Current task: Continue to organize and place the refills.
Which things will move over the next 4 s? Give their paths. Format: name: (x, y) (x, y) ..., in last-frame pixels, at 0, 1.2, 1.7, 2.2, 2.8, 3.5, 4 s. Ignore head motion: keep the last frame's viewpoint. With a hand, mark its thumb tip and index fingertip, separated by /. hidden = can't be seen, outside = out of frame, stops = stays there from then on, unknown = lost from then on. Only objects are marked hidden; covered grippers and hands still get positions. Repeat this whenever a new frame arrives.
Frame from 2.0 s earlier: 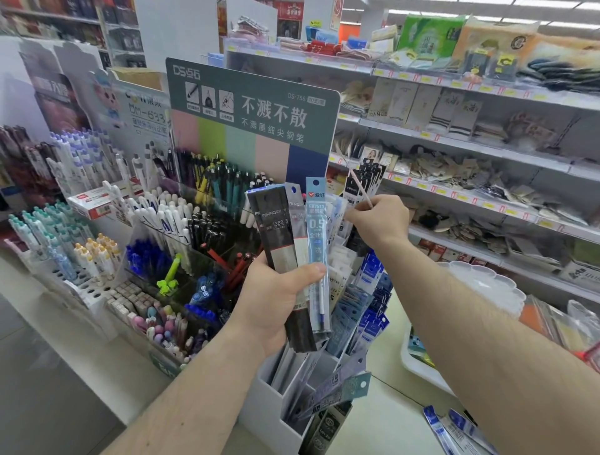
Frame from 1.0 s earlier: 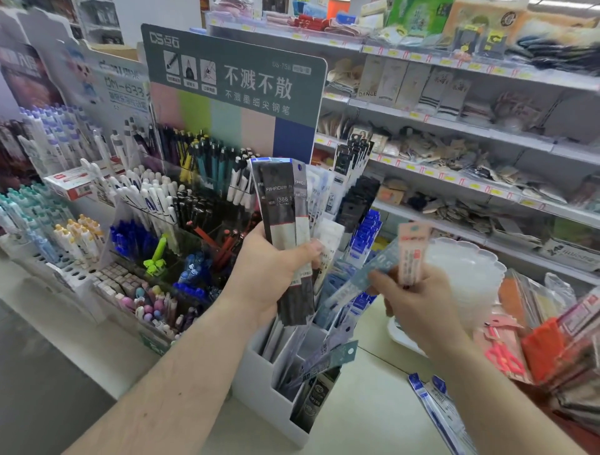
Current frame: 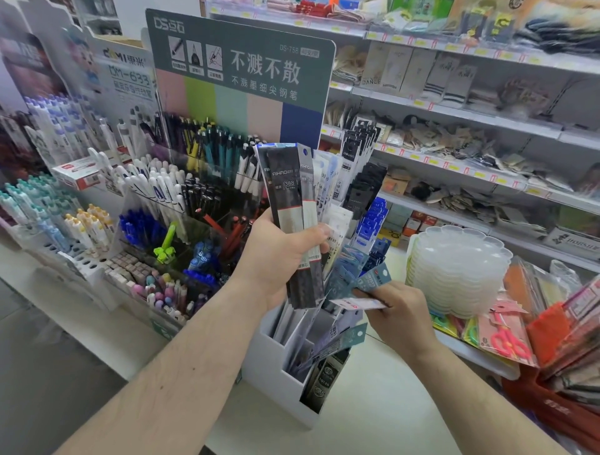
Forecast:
bundle of assorted refill packs: (294, 223) (342, 263) (342, 262) (342, 261) (339, 245) (315, 229) (327, 236)
pink refill pack: (360, 304) (434, 267) (408, 263) (422, 273) (433, 280) (401, 251) (381, 238)
light blue refill pack: (356, 287) (392, 290) (379, 283) (372, 302) (393, 285) (357, 297) hidden
left hand: (326, 228)/(316, 215) (348, 284)/(346, 272) (352, 282)/(345, 266) (352, 281)/(344, 266) (356, 276)/(355, 257) (346, 240)/(346, 236) (364, 240)/(360, 235)
right hand: (358, 291)/(366, 301) (398, 285)/(401, 279) (366, 286)/(377, 283) (382, 294)/(390, 289) (381, 285)/(385, 284) (402, 240)/(367, 263) (371, 253)/(369, 239)

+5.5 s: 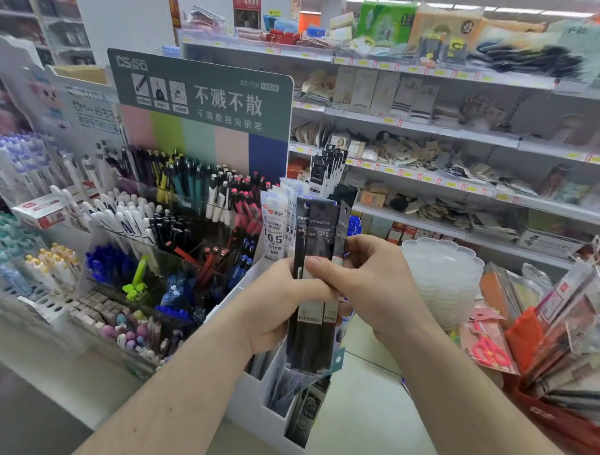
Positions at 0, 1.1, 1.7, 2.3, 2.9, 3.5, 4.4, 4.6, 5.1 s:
bundle of assorted refill packs: (316, 283) (299, 265) (304, 266) (302, 266) (302, 266) (297, 264) (297, 266) (295, 266) (292, 263)
bunch of black refill packs: hidden (353, 253) (361, 256) (370, 280) (364, 288) (355, 298) (357, 277) (372, 273) (381, 273)
left hand: (337, 298)/(351, 278) (325, 278)/(337, 258) (326, 282)/(333, 261) (328, 276)/(329, 260) (329, 271)/(326, 259) (329, 270)/(324, 263) (326, 274)/(329, 259) (324, 280)/(323, 258) (322, 283)/(326, 257)
right hand: (301, 260)/(320, 253) (322, 250)/(325, 247) (319, 256)/(332, 252) (342, 270)/(342, 269) (337, 274)/(326, 263) (333, 277)/(318, 267) (340, 255)/(342, 249) (359, 248)/(356, 247) (367, 233)/(346, 249)

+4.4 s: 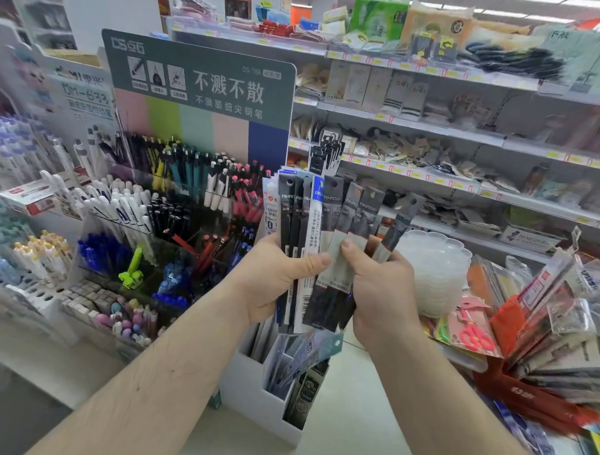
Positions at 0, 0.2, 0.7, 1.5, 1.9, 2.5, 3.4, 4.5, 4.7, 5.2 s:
bundle of assorted refill packs: (298, 251) (296, 252) (293, 249) (296, 248) (277, 241) (272, 239) (274, 241) stops
bunch of black refill packs: (356, 263) (371, 258) (380, 259) (342, 259) (384, 232) (341, 202) (331, 204) hidden hidden hidden
black refill pack with grey band: hidden hidden hidden hidden (311, 227) (308, 227) (306, 225) (365, 194) (336, 206) (331, 205)
left hand: (328, 259)/(329, 246) (325, 265)/(323, 245) (323, 268)/(326, 243) (329, 273)/(334, 244) (313, 246)/(319, 232) (306, 242)/(311, 224) (308, 244)/(312, 229) (302, 237)/(306, 222) (304, 239)/(307, 223) (308, 238)/(310, 224)
right hand: (340, 242)/(342, 235) (359, 234)/(356, 233) (367, 220)/(346, 236) (341, 232)/(356, 221) (388, 221)/(386, 223) (337, 202)/(341, 203) (338, 222)/(346, 231) (359, 196)/(363, 196) (326, 216)/(329, 221) (322, 231)/(333, 241)

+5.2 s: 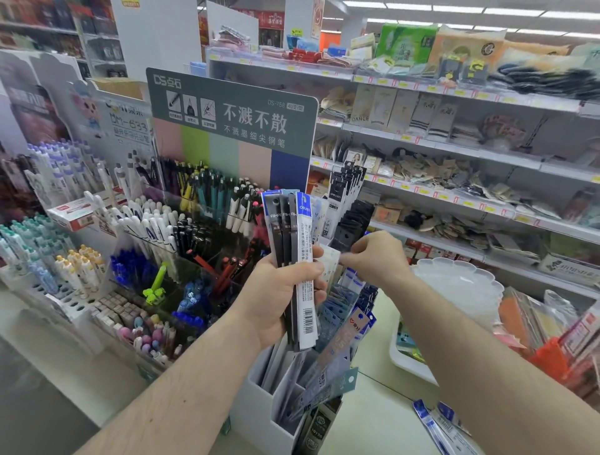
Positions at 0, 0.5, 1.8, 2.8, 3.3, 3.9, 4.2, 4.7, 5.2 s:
bundle of assorted refill packs: (293, 267) (304, 272) (307, 274) (304, 274) (305, 274) (305, 275) (307, 274) (305, 274) (314, 279)
blue-topped white refill pack: (306, 269) (323, 275) (386, 262) (368, 281) (360, 279) hidden hidden hidden hidden
left hand: (324, 267)/(327, 253) (330, 278)/(336, 264) (325, 270)/(336, 259) (325, 271)/(334, 259) (325, 272)/(332, 259) (326, 271)/(334, 259) (326, 270)/(335, 259) (326, 272)/(333, 261) (338, 287)/(345, 270)
right hand: (340, 257)/(351, 268) (314, 248)/(322, 249) (388, 256)/(381, 263) (357, 291)/(356, 291) (351, 281)/(347, 281) (358, 274)/(367, 263) (363, 284)/(365, 234) (371, 276)/(363, 235) (310, 261)/(312, 260)

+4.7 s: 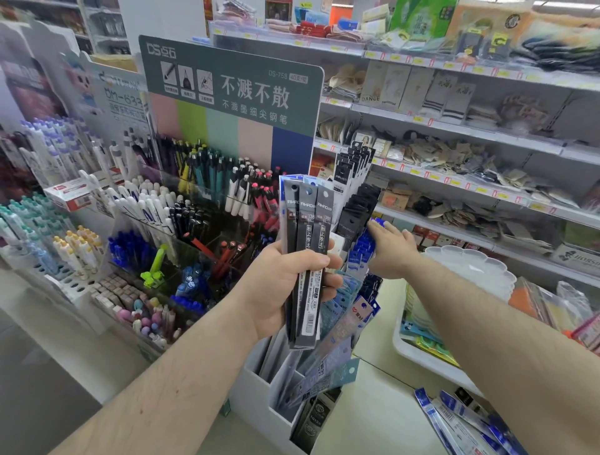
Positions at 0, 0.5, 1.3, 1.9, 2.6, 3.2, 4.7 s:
bundle of assorted refill packs: (306, 261) (314, 267) (314, 268) (310, 265) (323, 259) (315, 258) (333, 273)
pair of black refill packs: hidden hidden (358, 276) (383, 284) (381, 233) (398, 227) hidden
light blue refill pack with barcode: hidden hidden hidden hidden hidden (327, 257) (345, 273)
left hand: (328, 259)/(335, 248) (340, 276)/(348, 257) (341, 275)/(342, 257) (348, 282)/(342, 263) (370, 274)/(359, 249) (351, 256)/(350, 246) (355, 272)/(369, 264)
right hand: (376, 264)/(369, 221) (311, 248)/(313, 246) (349, 247)/(337, 254) (380, 249)/(378, 241) (382, 225)/(380, 225) (396, 222)/(395, 224) (408, 237)/(408, 245)

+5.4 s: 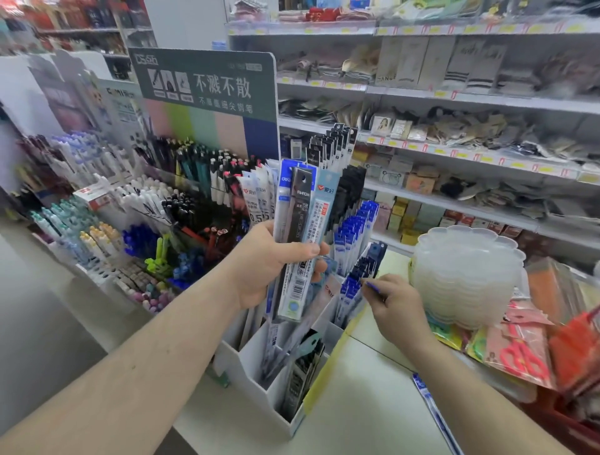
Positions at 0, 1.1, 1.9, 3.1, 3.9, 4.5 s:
bundle of assorted refill packs: (295, 241) (287, 252) (345, 285) (345, 263) (356, 274) (350, 269)
light blue refill pack with barcode: (309, 246) (302, 255) (362, 290) (428, 256) (467, 262) (440, 253)
black refill pack: (296, 230) (289, 242) (346, 273) (364, 272) (404, 296) (414, 270)
left hand: (316, 249)/(320, 239) (309, 257)/(314, 241) (369, 292)/(376, 277) (381, 258)/(388, 277) (367, 280)/(379, 273) (364, 276)/(378, 267)
right hand: (365, 288)/(362, 283) (355, 282)/(356, 284) (368, 301)/(363, 303) (352, 274)/(379, 262) (416, 276)/(395, 276) (372, 273)/(382, 271)

